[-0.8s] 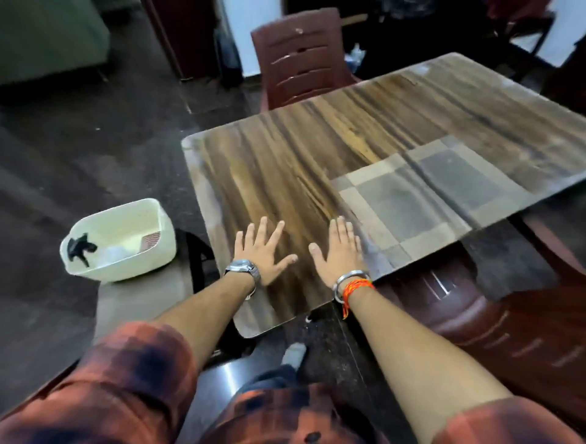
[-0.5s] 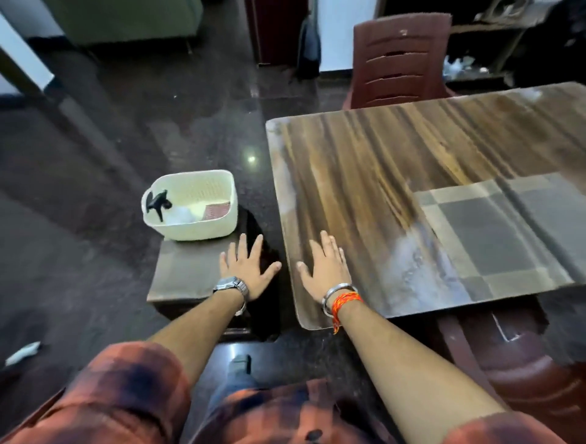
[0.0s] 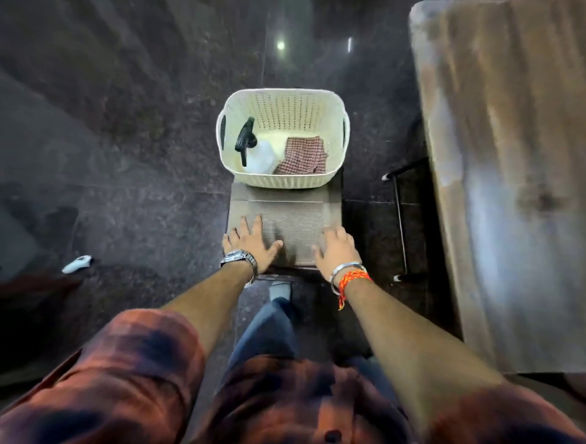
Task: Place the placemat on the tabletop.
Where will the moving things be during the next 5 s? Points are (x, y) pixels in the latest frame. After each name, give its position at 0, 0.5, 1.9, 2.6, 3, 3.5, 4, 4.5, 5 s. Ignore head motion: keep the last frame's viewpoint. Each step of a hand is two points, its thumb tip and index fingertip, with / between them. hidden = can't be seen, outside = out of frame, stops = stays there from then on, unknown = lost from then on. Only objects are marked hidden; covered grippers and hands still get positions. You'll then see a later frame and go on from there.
grey-brown woven placemat: (286, 215) (281, 218) (92, 50) outside outside outside outside outside outside
left hand: (280, 240)/(257, 212) (247, 247)/(230, 233) (62, 34)/(73, 23) outside outside outside outside outside outside
right hand: (314, 247)/(323, 231) (315, 253)/(332, 241) (67, 22)/(76, 21) outside outside outside outside outside outside

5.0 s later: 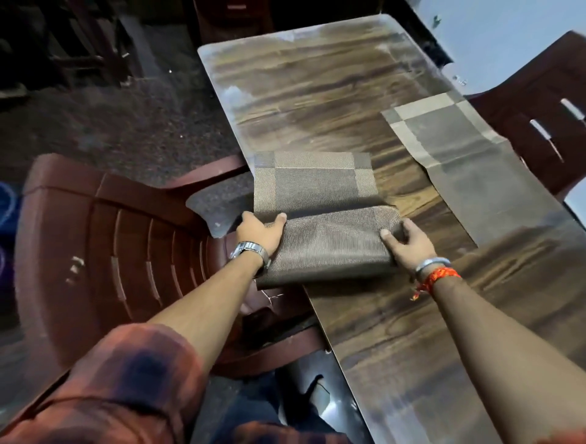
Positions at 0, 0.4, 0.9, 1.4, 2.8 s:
grey-brown woven placemat: (320, 218) (340, 232) (337, 230) (334, 222) (341, 218)
left hand: (284, 214)/(256, 217) (286, 235)/(265, 223) (331, 249)/(310, 222) (344, 250)/(311, 215) (362, 233)/(333, 199)
right hand: (380, 232)/(385, 231) (393, 224)/(413, 213) (330, 245)/(350, 218) (331, 239)/(350, 202) (402, 256)/(421, 242)

